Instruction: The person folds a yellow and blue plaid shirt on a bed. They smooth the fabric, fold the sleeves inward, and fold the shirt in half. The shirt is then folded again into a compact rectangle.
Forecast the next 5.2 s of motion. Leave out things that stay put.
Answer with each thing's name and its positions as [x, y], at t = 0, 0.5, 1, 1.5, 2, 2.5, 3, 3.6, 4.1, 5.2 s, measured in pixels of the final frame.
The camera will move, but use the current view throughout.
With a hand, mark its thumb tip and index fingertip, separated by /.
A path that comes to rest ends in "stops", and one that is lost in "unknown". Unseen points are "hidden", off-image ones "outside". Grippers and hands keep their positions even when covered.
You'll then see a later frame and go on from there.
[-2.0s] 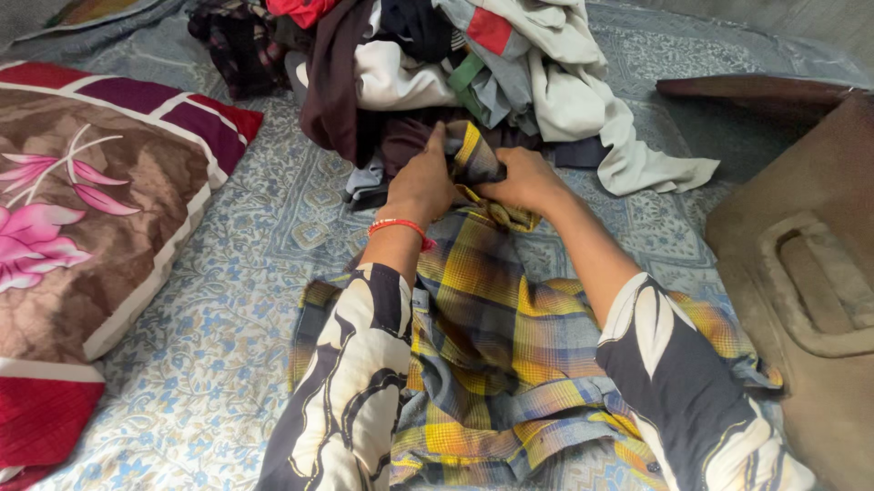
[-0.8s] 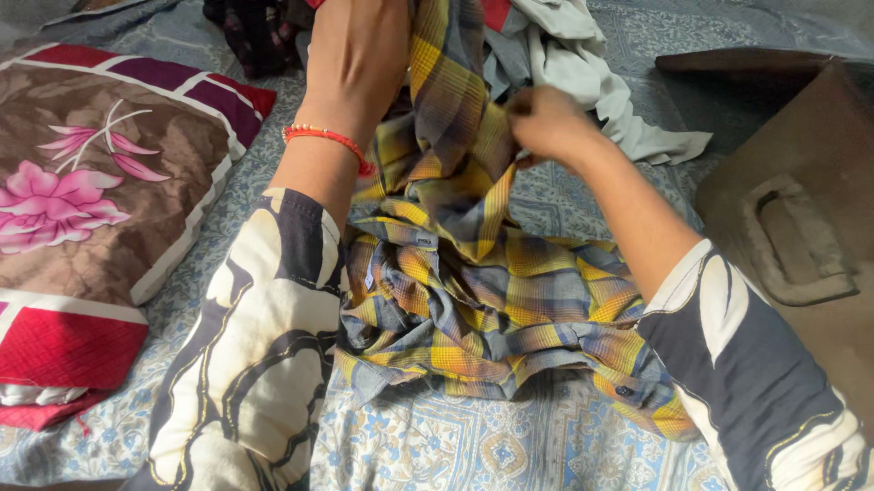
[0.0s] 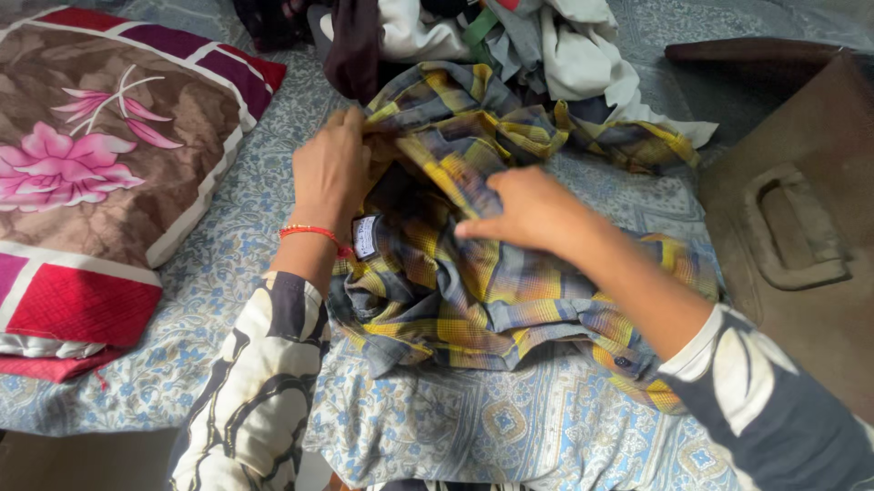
yellow and blue plaid shirt: [485, 252] [496, 230] [478, 240] [477, 267] [524, 211] [532, 184] [513, 155] [519, 178] [498, 181] [525, 256]
left hand: [362, 152]/[359, 127] [388, 344]/[399, 294] [375, 266]/[358, 268] [400, 217]/[404, 239] [418, 70]/[405, 82] [441, 129]/[412, 89] [385, 130]/[378, 106] [342, 100]/[323, 51] [484, 211]/[487, 220] [416, 80]/[427, 66]
right hand: [467, 237]/[502, 205] [458, 361]/[469, 321] [479, 260]/[490, 257] [427, 180]/[429, 171] [426, 263]/[454, 239] [490, 153]/[479, 152] [505, 161]/[508, 176] [564, 61]/[555, 70] [523, 76]/[514, 54] [542, 177]/[512, 185]

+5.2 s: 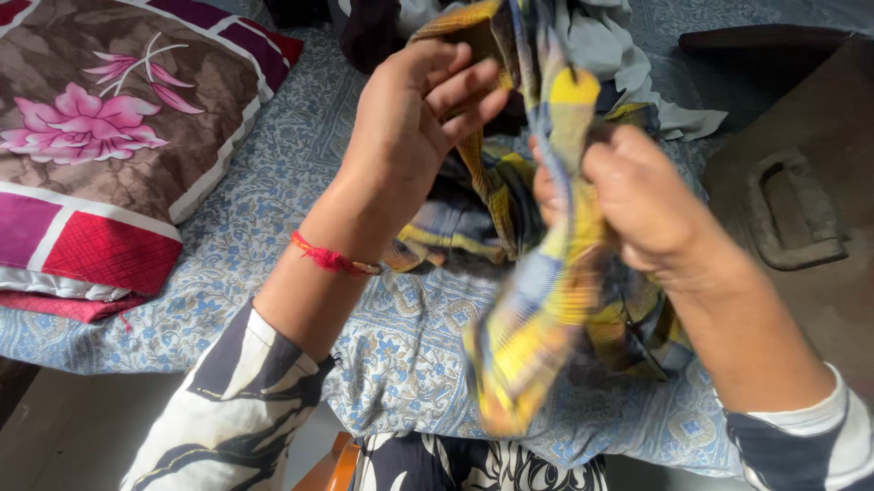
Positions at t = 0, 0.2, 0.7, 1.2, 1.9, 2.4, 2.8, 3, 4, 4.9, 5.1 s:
yellow and blue plaid shirt: [539, 225] [560, 257] [535, 256] [518, 176] [518, 244] [512, 246] [485, 246] [479, 244] [504, 255] [510, 285] [506, 276]
left hand: [449, 52]/[459, 40] [434, 194]/[443, 214] [370, 211]/[340, 167] [360, 71]/[364, 56] [329, 136]/[313, 157] [318, 165]/[324, 136] [311, 152]/[330, 101] [320, 155]/[343, 112] [465, 207]/[467, 190] [480, 267]/[490, 182] [500, 238]/[493, 130]
right hand: [561, 150]/[531, 158] [578, 161]/[578, 175] [469, 246]/[511, 137] [568, 158]/[555, 127] [438, 211]/[450, 162] [343, 318]/[348, 298] [452, 162]/[463, 112] [428, 168]/[423, 109] [554, 209]/[551, 182] [540, 188]/[544, 184] [613, 54]/[613, 61]

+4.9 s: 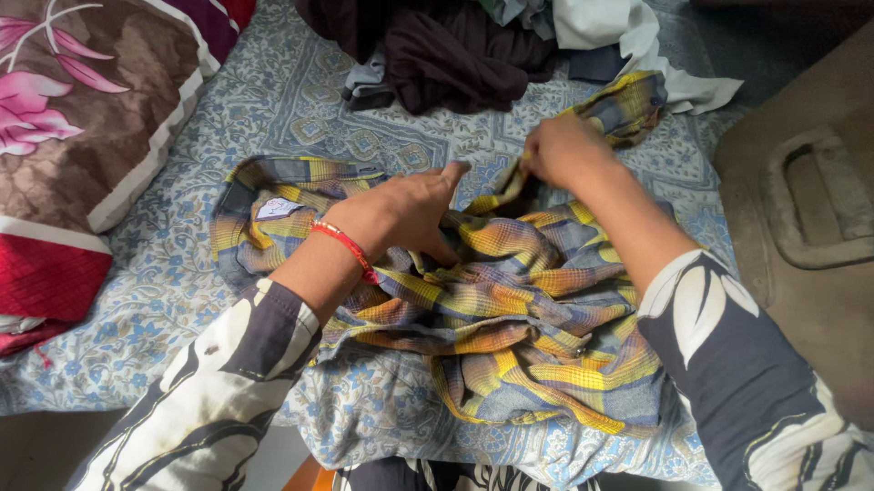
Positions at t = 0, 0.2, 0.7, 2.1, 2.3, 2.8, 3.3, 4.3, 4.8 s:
yellow and blue plaid shirt: [492, 280] [486, 272] [487, 261] [483, 207] [491, 198] [485, 166] [507, 190] [486, 233] [474, 229]
left hand: [454, 266]/[465, 161] [477, 231]/[463, 97] [491, 156]/[498, 136] [559, 330]/[565, 301] [521, 169]/[506, 164] [481, 128]/[465, 125] [456, 347]/[507, 238] [365, 317]/[376, 298] [356, 271]/[351, 215]
right hand: [527, 162]/[532, 157] outside [596, 217]/[571, 194] [657, 300]/[641, 272] [710, 194]/[706, 180] [610, 266]/[613, 248] [853, 218]/[833, 206] [444, 337]/[459, 298] [487, 209]/[509, 202]

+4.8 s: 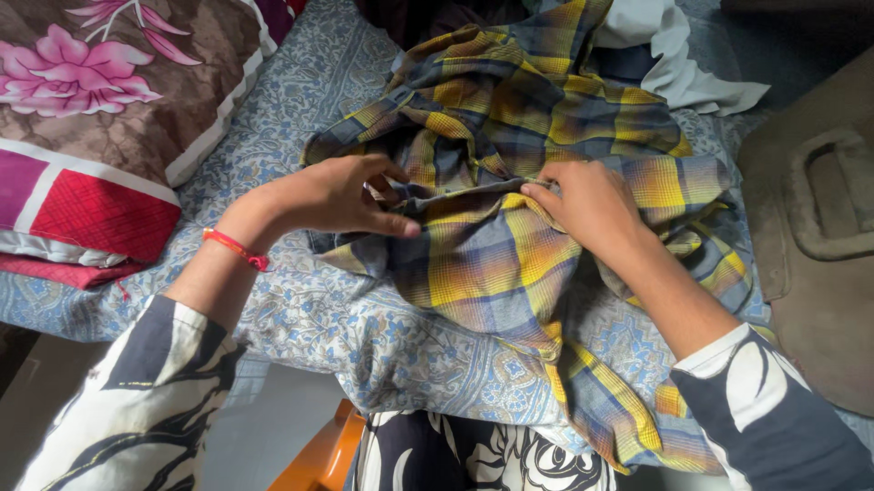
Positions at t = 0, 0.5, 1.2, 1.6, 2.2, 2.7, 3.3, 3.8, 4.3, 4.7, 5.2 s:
yellow and blue plaid shirt: [512, 205] [516, 197] [505, 187] [515, 184] [528, 199] stops
left hand: [408, 231]/[403, 186] [387, 153]/[383, 154] [407, 175]/[393, 173] [404, 172]/[392, 168] [416, 193]/[413, 190] [429, 199]/[424, 196] [430, 198]/[427, 202] [430, 200]/[424, 206] [428, 209]/[423, 165] [428, 206]/[426, 191] [433, 211]/[429, 196]
right hand: [524, 189]/[543, 186] [483, 168]/[489, 153] [405, 109]/[414, 75] [407, 132]/[414, 119] [448, 181]/[444, 173] [457, 192]/[449, 185] [449, 204]/[441, 195] [442, 212]/[441, 195] [442, 208]/[442, 193] [448, 209]/[446, 193] [447, 208]/[450, 201]

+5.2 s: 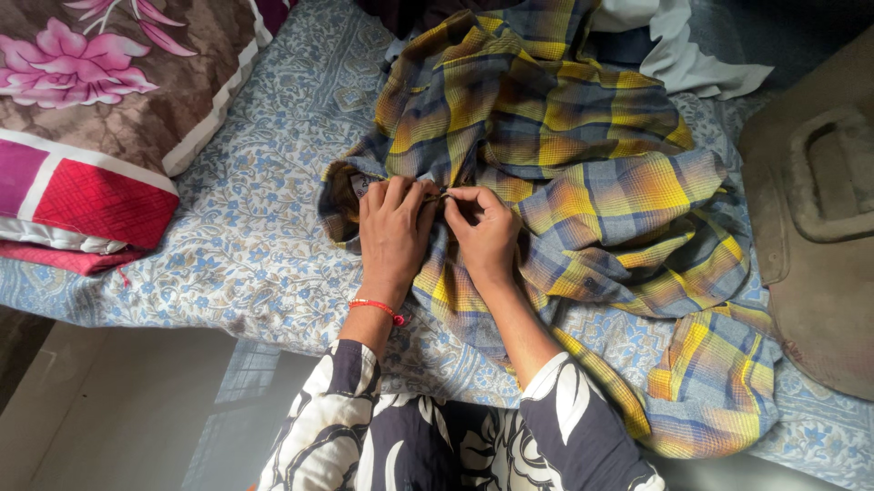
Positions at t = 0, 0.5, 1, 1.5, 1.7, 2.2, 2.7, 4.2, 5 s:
left hand: [434, 203]/[430, 188] [401, 192]/[390, 177] [419, 198]/[398, 192] [422, 205]/[396, 191] [421, 206]/[396, 194] [451, 170]/[438, 144] [465, 196]/[459, 180] [460, 216]/[456, 198] [463, 221]/[459, 211]
right hand: [448, 200]/[451, 193] [465, 192]/[469, 176] [462, 222]/[464, 205] [466, 220]/[469, 206] [467, 218]/[471, 207] [477, 211]/[487, 199] [481, 207]/[489, 188] [472, 215]/[475, 194] [477, 213]/[483, 202]

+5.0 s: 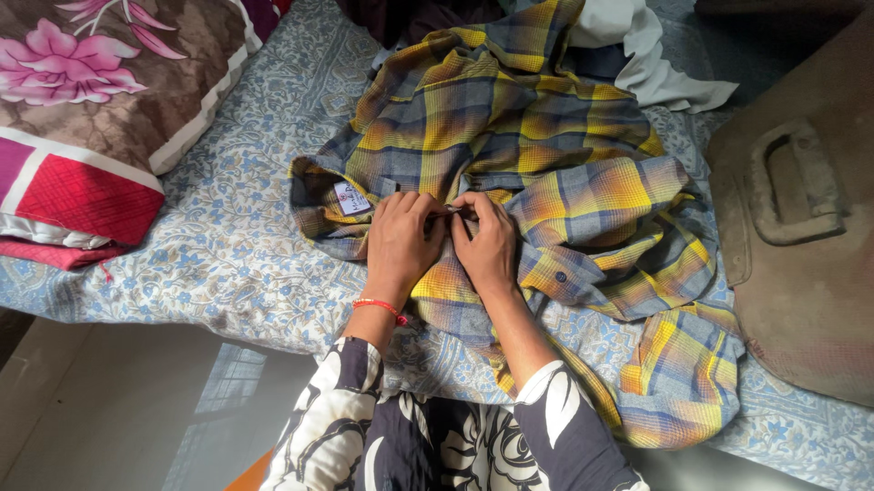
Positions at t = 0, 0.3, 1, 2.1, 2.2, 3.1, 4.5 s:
yellow and blue plaid shirt: [503, 188] [499, 187] [493, 188] [520, 185] stops
left hand: [441, 219]/[436, 210] [422, 207]/[424, 190] [412, 208]/[414, 188] [479, 200]/[477, 192] [482, 198]/[479, 193] [483, 219]/[481, 205] [489, 224]/[490, 209]
right hand: [455, 212]/[461, 201] [503, 201]/[506, 180] [487, 228]/[494, 213] [493, 225]/[493, 212] [495, 225]/[495, 210] [493, 221]/[500, 212] [499, 217]/[508, 215]

